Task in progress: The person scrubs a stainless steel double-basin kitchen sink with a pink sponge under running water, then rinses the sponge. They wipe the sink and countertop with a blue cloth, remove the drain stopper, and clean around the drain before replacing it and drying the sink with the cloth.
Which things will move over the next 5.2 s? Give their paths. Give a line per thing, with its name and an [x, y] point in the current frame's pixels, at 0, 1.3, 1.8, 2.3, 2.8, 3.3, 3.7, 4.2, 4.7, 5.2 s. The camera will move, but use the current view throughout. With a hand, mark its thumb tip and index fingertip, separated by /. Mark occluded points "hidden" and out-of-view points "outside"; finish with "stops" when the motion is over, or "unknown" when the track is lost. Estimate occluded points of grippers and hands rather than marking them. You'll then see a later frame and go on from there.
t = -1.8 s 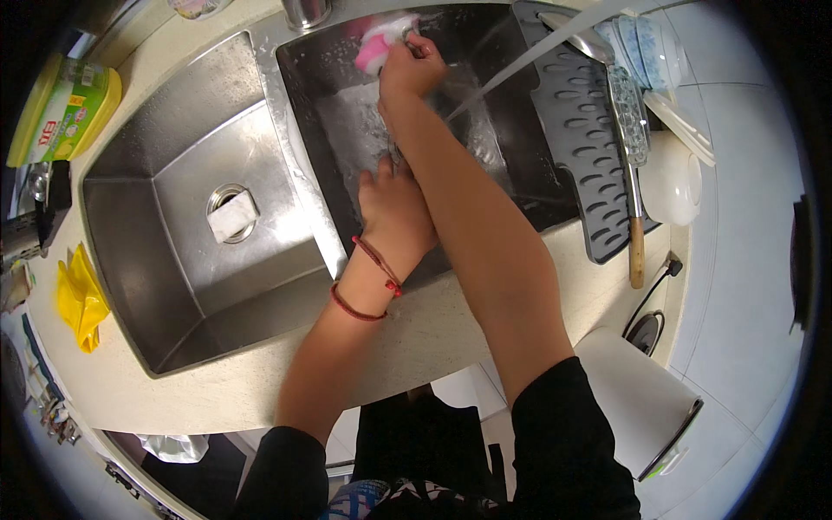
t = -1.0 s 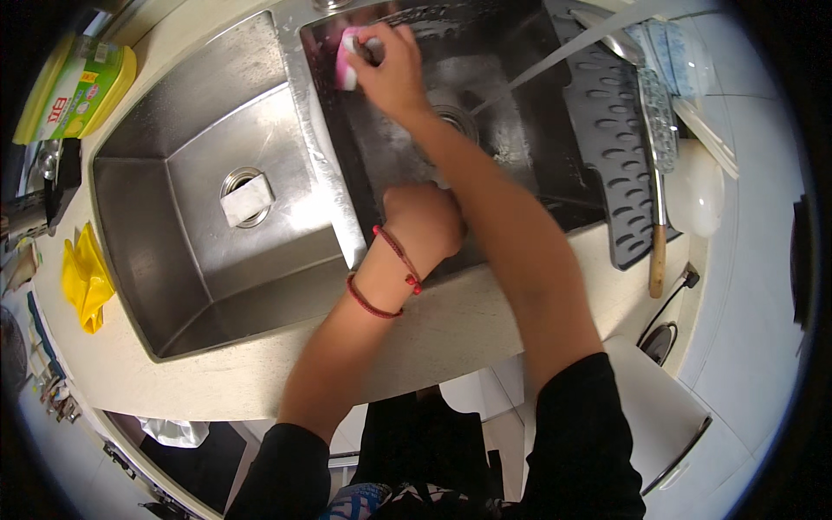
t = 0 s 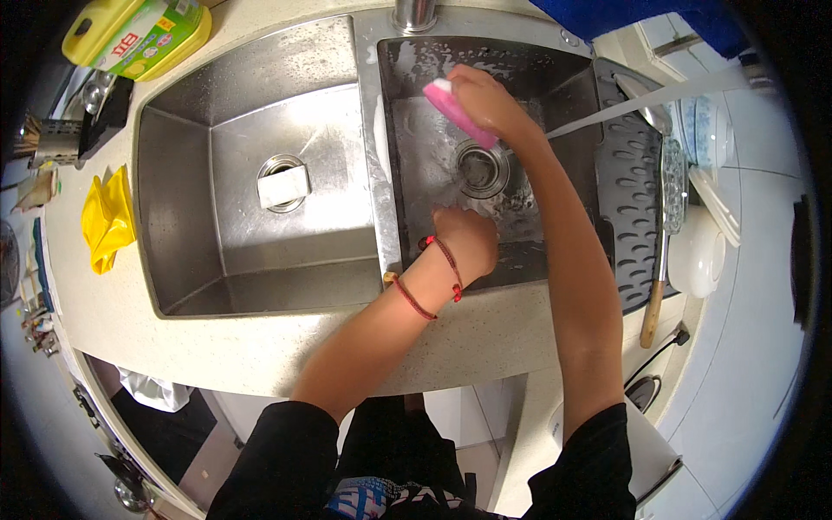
pink sponge with white and dark layers: [459, 112] [552, 111] [554, 115] [559, 133] [546, 119] [547, 124] [556, 124] [532, 199] [566, 261] [481, 279]
left hand: [480, 244]/[475, 233] [473, 223]/[462, 214] [476, 222]/[466, 212] [478, 224]/[468, 212] [477, 224]/[467, 213] [497, 115]/[520, 117] [550, 118]/[567, 128] [503, 128]/[502, 128] [458, 172]/[459, 155] [427, 182]/[407, 187]
right hand: [444, 86]/[437, 83] [574, 90]/[554, 85] [567, 101]/[551, 90] [570, 98]/[551, 100] [572, 74]/[543, 85] [569, 98]/[545, 94] [552, 123]/[558, 127] [514, 180]/[522, 169] [541, 233]/[553, 231] [470, 266]/[482, 265]

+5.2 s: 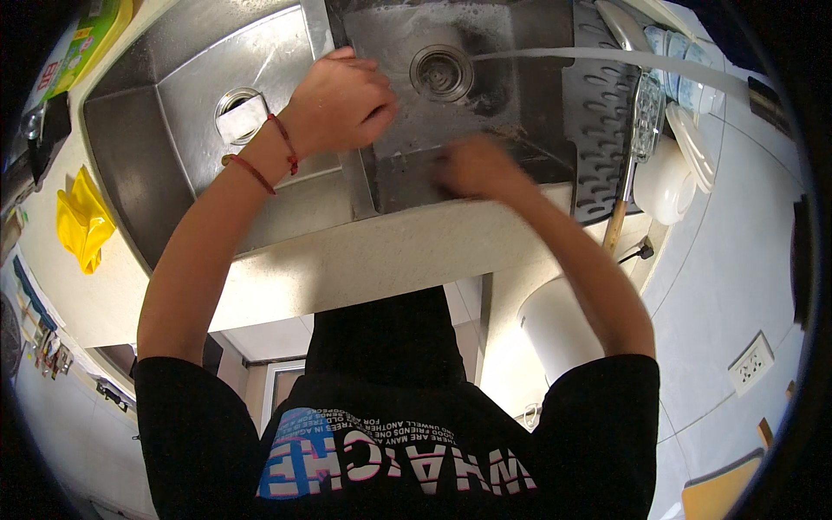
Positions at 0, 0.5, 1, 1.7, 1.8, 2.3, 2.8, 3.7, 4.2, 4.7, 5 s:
pink sponge with white and dark layers: [449, 185] [427, 183] [381, 175] [506, 99] [522, 81] [514, 43] [422, 133] [390, 85] [356, 96] [334, 14] [385, 185]
left hand: [387, 106]/[368, 111] [378, 82]/[355, 83] [381, 79]/[357, 83] [411, 70]/[401, 67] [397, 98]/[384, 98] [304, 190]/[299, 185] [313, 193]/[306, 198] [305, 199]/[302, 207] [305, 200]/[303, 206] [305, 198]/[302, 205] [307, 200]/[305, 212]
right hand: [437, 173]/[448, 171] [415, 184]/[411, 171] [382, 173]/[378, 164] [526, 88]/[500, 78] [546, 72]/[523, 53] [543, 35]/[522, 16] [428, 124]/[412, 104] [389, 93]/[390, 62] [359, 110]/[349, 93] [329, 6]/outside [393, 189]/[370, 176]

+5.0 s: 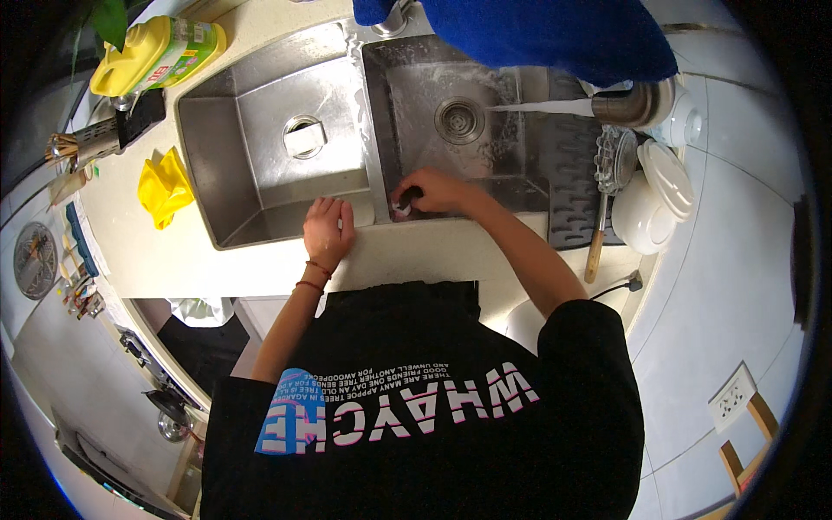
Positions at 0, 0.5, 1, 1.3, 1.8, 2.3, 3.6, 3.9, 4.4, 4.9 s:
pink sponge with white and dark layers: [406, 203] [343, 76] [486, 148] [509, 108] [514, 111] [495, 116] [505, 102] [501, 118] [519, 98] [504, 107]
right hand: [411, 207]/[395, 195] [355, 82]/[336, 75] [496, 135]/[480, 132] [530, 101]/[509, 92] [557, 95]/[518, 81] [493, 105]/[493, 110] [517, 74]/[506, 84] [514, 85]/[503, 102] [557, 80]/[520, 71] [512, 77]/[505, 91]

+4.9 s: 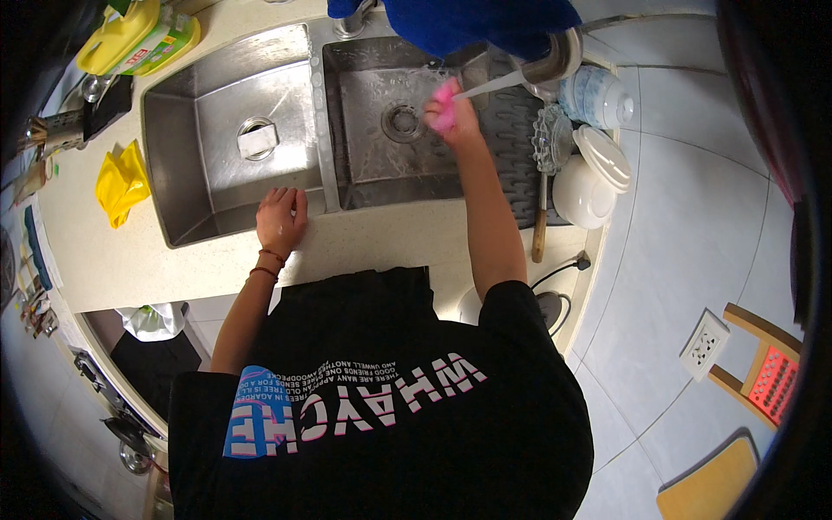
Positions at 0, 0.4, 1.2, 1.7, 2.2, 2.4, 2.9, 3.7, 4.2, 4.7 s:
pink sponge with white and dark layers: [446, 105] [387, 110] [321, 163] [416, 163] [409, 130] [361, 93] [408, 67] [409, 71] [352, 59] [347, 58]
right hand: [454, 77]/[447, 90] [374, 107]/[387, 101] [338, 171]/[322, 173] [412, 155]/[409, 149] [419, 145]/[411, 132] [373, 120]/[367, 116] [414, 77]/[417, 75] [412, 70]/[426, 68] [349, 66]/[351, 60] [345, 71]/[338, 60]

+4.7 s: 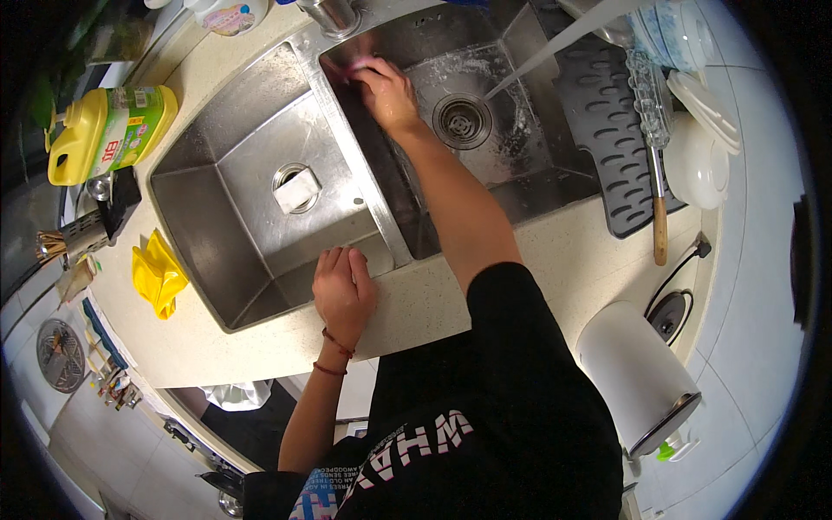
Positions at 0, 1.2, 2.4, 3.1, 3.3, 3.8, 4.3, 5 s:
pink sponge with white and dark layers: [363, 68] hidden [528, 186] [596, 161] [581, 142] [534, 92] [517, 84] [526, 179]
right hand: [368, 83]/[354, 73] [344, 104]/[349, 101] [534, 183]/[537, 179] [588, 157]/[576, 148] [573, 164]/[572, 156] [532, 88]/[527, 73] [536, 77]/[506, 63] [526, 169]/[518, 156]

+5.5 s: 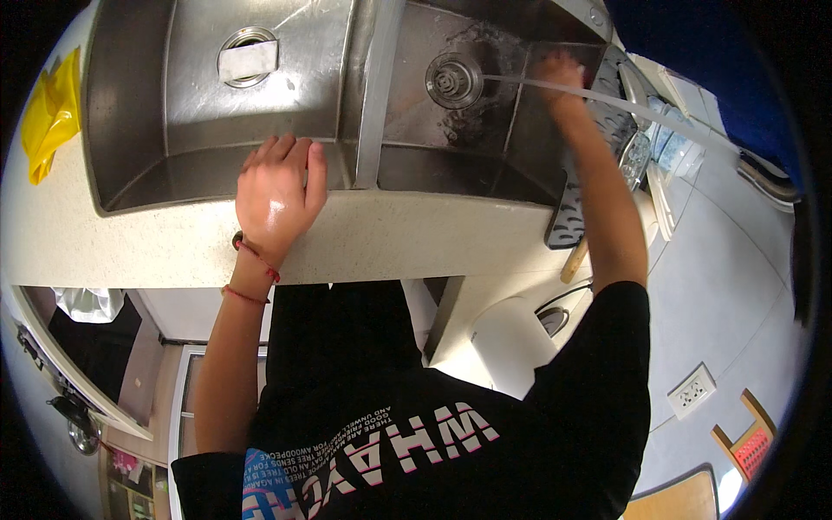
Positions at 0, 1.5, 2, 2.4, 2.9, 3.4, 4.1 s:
pink sponge with white and dark layers: hidden [454, 138] [367, 124] [382, 2] [358, 62] [509, 88] [462, 111]
left hand: [315, 146]/[306, 157] [308, 146]/[298, 166] [299, 150]/[292, 170] [295, 147]/[287, 168] [297, 141]/[287, 164] [296, 141]/[282, 162] [303, 144]/[288, 162]
right hand: [542, 77]/[545, 70] [457, 127]/[448, 112] [369, 139]/[366, 122] [377, 11]/[384, 10] [361, 67]/[357, 77] [534, 86]/[516, 69] [460, 103]/[457, 93]

